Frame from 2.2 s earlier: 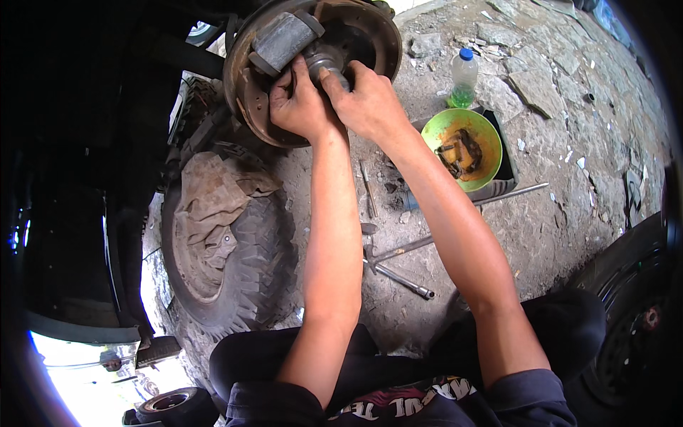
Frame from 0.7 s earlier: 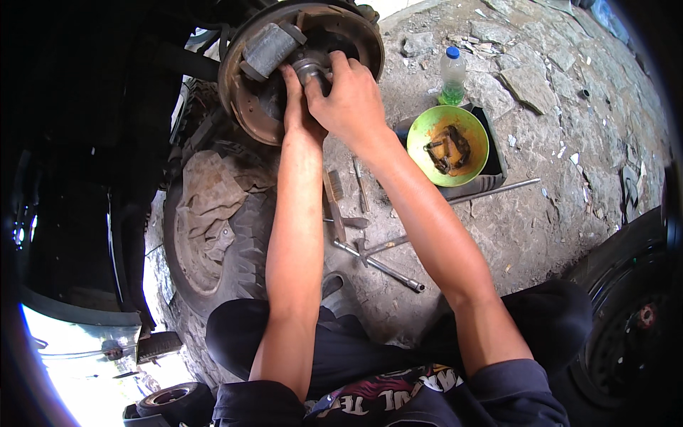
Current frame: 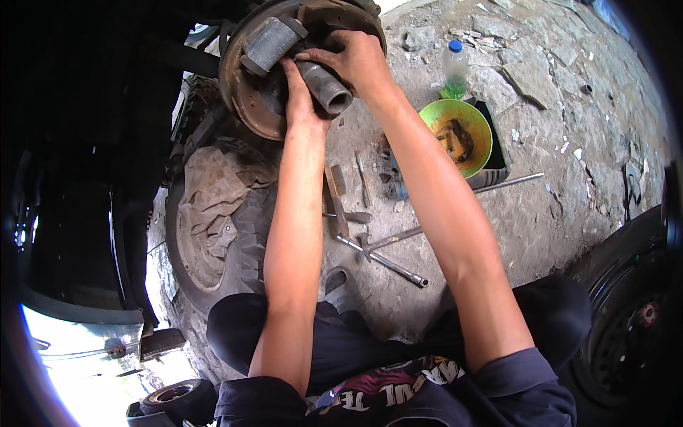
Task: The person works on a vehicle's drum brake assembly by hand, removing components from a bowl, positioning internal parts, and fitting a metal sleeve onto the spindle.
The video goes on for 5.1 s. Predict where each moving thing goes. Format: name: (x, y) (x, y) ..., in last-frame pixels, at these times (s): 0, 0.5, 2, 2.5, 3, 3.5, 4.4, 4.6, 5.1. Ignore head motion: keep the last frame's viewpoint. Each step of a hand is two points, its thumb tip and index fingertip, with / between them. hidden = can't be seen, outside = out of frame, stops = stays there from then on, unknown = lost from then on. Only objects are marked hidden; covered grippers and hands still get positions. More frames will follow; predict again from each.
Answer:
rusty metal brake lever: hidden hidden hidden (345, 100) (339, 84) hidden hidden hidden hidden
left hand: (276, 61)/(310, 56) (277, 62)/(305, 54) (273, 63)/(304, 51) (276, 60)/(307, 49) (274, 62)/(313, 51) (278, 61)/(311, 46) (279, 61)/(315, 40) (282, 61)/(315, 36) (288, 61)/(317, 42)
right hand: (304, 57)/(327, 46) (300, 46)/(326, 42) (296, 46)/(322, 43) (309, 48)/(327, 49) (331, 53)/(337, 47) (308, 49)/(313, 38) (305, 48)/(308, 44) (307, 47)/(311, 49) (311, 49)/(318, 45)

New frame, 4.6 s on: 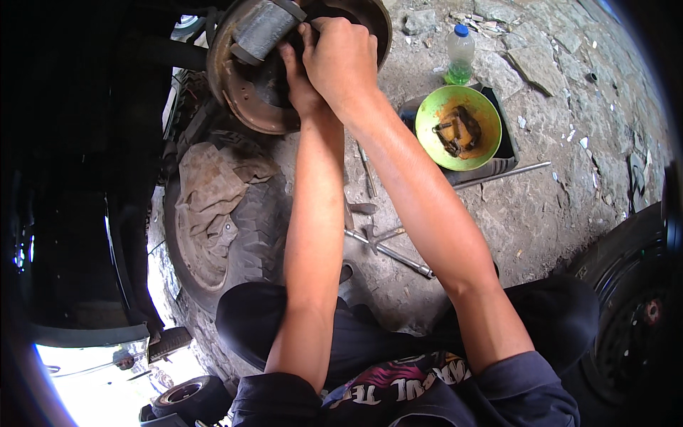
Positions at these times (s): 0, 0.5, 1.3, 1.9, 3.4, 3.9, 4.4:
left hand: (278, 47)/(314, 20) (285, 47)/(315, 26) (292, 43)/(321, 23) (287, 45)/(320, 24) stops
right hand: (306, 32)/(311, 33) (310, 33)/(317, 29) (310, 34)/(331, 35) (303, 33)/(326, 33) stops

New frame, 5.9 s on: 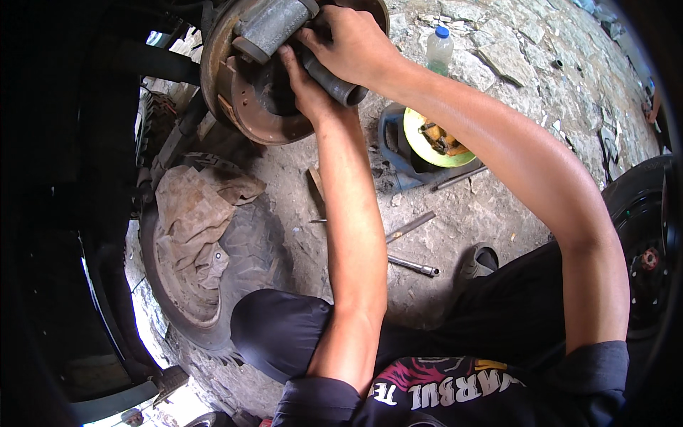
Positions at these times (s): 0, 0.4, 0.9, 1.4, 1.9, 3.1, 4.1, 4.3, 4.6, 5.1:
right hand: (302, 33)/(318, 36) (304, 33)/(319, 38) (305, 32)/(314, 33) (305, 31)/(316, 34) (310, 26)/(320, 26) stops

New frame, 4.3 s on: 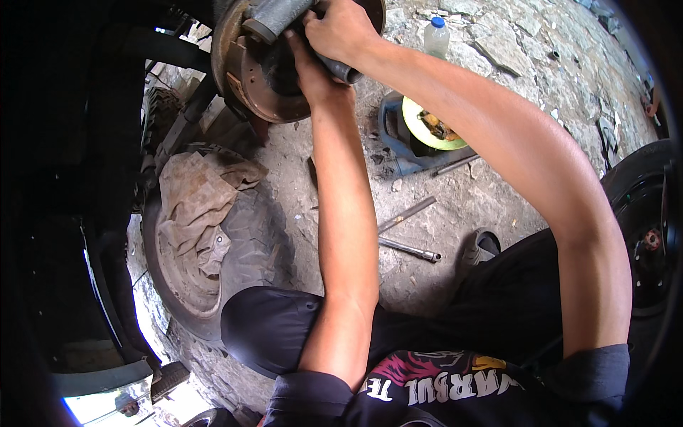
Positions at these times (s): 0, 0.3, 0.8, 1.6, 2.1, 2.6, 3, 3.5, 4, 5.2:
left hand: (281, 37)/(309, 12) (283, 40)/(309, 14) (282, 40)/(309, 15) (290, 27)/(299, 9) (281, 34)/(310, 17) (275, 47)/(307, 35) (291, 60)/(302, 69) (374, 172)/(363, 165) (399, 157)/(395, 141) (367, 144)/(365, 130)
right hand: (310, 12)/(317, 22) (309, 12)/(317, 23) (311, 9)/(322, 22) (310, 7)/(317, 22) (305, 15)/(323, 23) (364, 16)/(374, 15) (363, 16)/(373, 20) (440, 110)/(438, 101) (465, 109)/(461, 106) (421, 113)/(413, 105)

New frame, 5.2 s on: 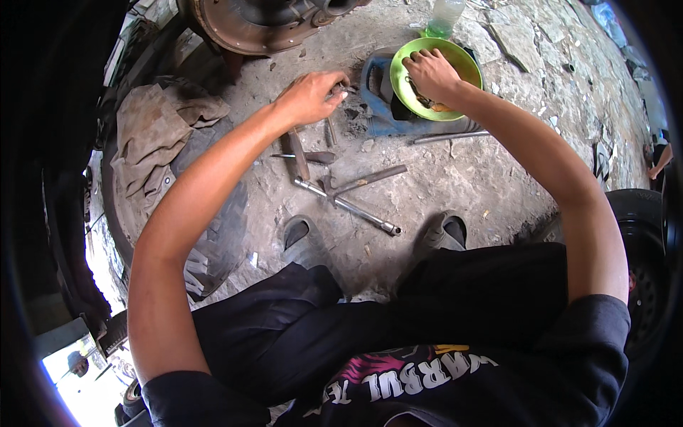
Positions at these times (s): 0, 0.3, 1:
left hand: (344, 96)/(344, 81) (323, 121)/(321, 108) (311, 127)/(309, 115)
right hand: (411, 77)/(405, 67) (362, 111)/(353, 103) (351, 123)/(350, 119)

